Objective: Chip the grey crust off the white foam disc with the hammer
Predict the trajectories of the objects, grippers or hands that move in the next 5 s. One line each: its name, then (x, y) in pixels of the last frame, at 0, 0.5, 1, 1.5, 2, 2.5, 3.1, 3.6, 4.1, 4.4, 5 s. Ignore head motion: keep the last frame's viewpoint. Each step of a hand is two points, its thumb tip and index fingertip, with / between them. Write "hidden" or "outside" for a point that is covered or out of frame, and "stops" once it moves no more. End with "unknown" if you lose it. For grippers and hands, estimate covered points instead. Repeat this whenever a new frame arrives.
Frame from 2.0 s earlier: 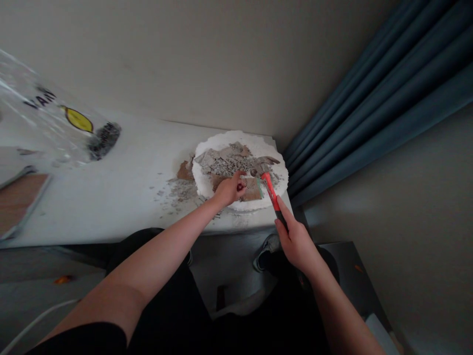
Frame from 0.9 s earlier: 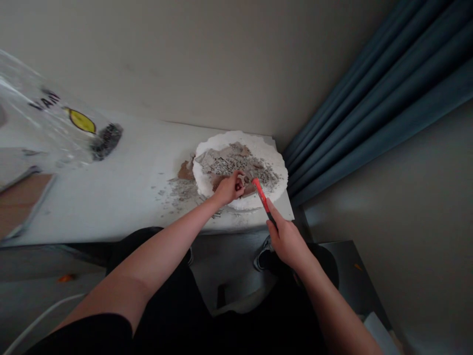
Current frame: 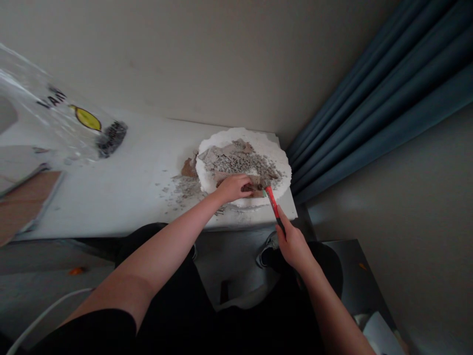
left hand: (251, 192)/(252, 189) (248, 183)/(248, 186) stops
right hand: (279, 228)/(278, 207) (278, 227)/(278, 207) (278, 228)/(278, 207) (278, 227)/(278, 207) (277, 227)/(278, 207) (276, 228)/(276, 204) (273, 220)/(271, 197) (273, 221)/(272, 196) (275, 219)/(276, 193) (272, 224)/(271, 199) (277, 225)/(277, 202)

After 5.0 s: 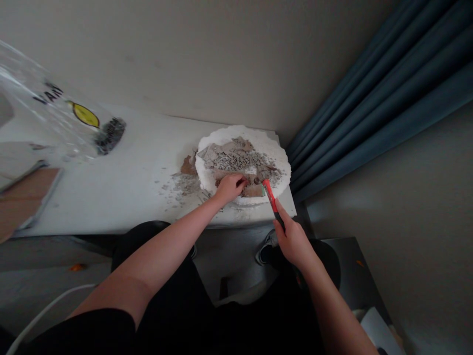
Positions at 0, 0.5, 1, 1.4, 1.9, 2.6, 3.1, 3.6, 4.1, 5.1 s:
red and black claw hammer: (276, 210) (269, 208) (265, 208) (268, 204) (265, 208) (267, 212) (280, 217) (290, 229) (291, 230) (280, 217)
left hand: (247, 182)/(246, 185) (248, 184)/(246, 186) (247, 185)/(244, 187) (248, 185)/(245, 188) (249, 193)/(245, 186) (249, 197)/(244, 184) (202, 192)/(201, 189) (202, 206)/(205, 207) (196, 205)/(199, 206) (247, 184)/(248, 184)
right hand: (276, 223)/(276, 200) (271, 222)/(270, 198) (268, 221)/(268, 198) (268, 218)/(268, 195) (267, 222)/(267, 199) (267, 226)/(268, 203) (279, 227)/(281, 206) (288, 239)/(291, 218) (287, 239)/(293, 220) (279, 227)/(280, 207)

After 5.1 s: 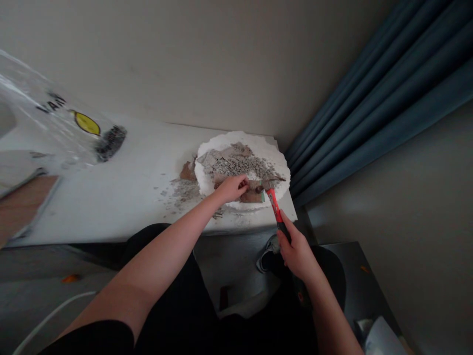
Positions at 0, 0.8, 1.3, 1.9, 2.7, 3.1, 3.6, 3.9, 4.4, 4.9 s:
red and black claw hammer: (280, 222) (281, 223) (272, 215) (270, 215) (269, 218) (273, 215) (263, 218) (265, 219) (277, 224) (279, 227)
left hand: (247, 188)/(247, 188) (247, 189)/(248, 189) (249, 191)/(250, 177) (247, 192)/(250, 178) (247, 193)/(250, 180) (241, 189)/(246, 174) (236, 185)/(239, 181) (218, 216)/(213, 217) (203, 213)/(204, 214) (227, 221)/(230, 220)
right hand: (280, 232)/(281, 212) (281, 234)/(282, 213) (273, 228)/(273, 203) (270, 229)/(272, 204) (270, 230)/(271, 206) (272, 228)/(273, 203) (266, 231)/(266, 207) (267, 233)/(267, 209) (277, 237)/(279, 214) (278, 237)/(279, 216)

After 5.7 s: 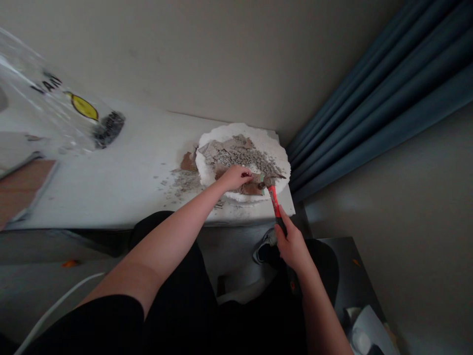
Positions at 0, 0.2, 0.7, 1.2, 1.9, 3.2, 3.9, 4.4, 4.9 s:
red and black claw hammer: (279, 217) (278, 217) (279, 217) (275, 209) (269, 209) (269, 210) (268, 214) stops
left hand: (253, 179)/(251, 182) (254, 179)/(252, 183) (255, 182)/(253, 182) (252, 184)/(253, 172) (252, 184)/(253, 173) (241, 180)/(248, 173) (212, 212)/(212, 210) (211, 203)/(210, 204) (206, 202)/(206, 205)
right hand: (278, 227)/(280, 207) (278, 227)/(280, 207) (278, 227)/(279, 206) (274, 220)/(276, 197) (270, 220)/(272, 197) (267, 222)/(269, 198) (267, 226)/(269, 204) stops

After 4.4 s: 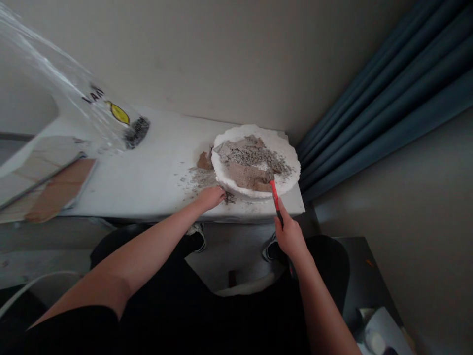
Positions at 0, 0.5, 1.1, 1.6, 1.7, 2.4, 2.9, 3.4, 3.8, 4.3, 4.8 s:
red and black claw hammer: (278, 209) (278, 209) (278, 208) (289, 211) (289, 210) (289, 212) (289, 212) (289, 211) (290, 210) (289, 202) (287, 202)
left hand: (224, 198)/(223, 199) (219, 197)/(219, 200) (244, 182)/(245, 182) (268, 179)/(267, 179) (270, 174)/(268, 176) (264, 175)/(263, 176) (265, 177)/(265, 178) (266, 177)/(265, 179) (266, 179)/(265, 178) (265, 181)/(266, 169) (263, 182)/(266, 169)
right hand: (277, 219)/(280, 199) (278, 219)/(280, 199) (278, 218)/(280, 199) (288, 218)/(290, 200) (287, 219)/(290, 200) (288, 219)/(291, 202) (287, 219)/(291, 202) (288, 220)/(291, 202) (290, 218)/(293, 200) (287, 213)/(290, 191) (285, 212)/(288, 191)

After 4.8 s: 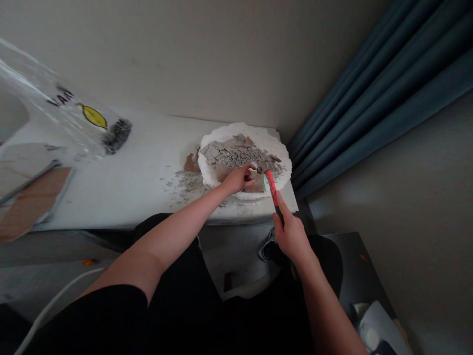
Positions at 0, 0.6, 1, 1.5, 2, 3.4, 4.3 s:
red and black claw hammer: (276, 205) (272, 207) (268, 209) (271, 211) (271, 211) (281, 214) (280, 202)
left hand: (253, 184)/(256, 171) (243, 175)/(243, 167) (231, 172)/(226, 157) (193, 156)/(187, 157) (207, 194)/(205, 190) (255, 180)/(254, 179) (255, 182)/(255, 171)
right hand: (275, 216)/(277, 194) (271, 218)/(273, 197) (271, 221)/(272, 200) (271, 222)/(272, 200) (270, 221)/(272, 200) (280, 223)/(282, 202) (277, 213)/(279, 190)

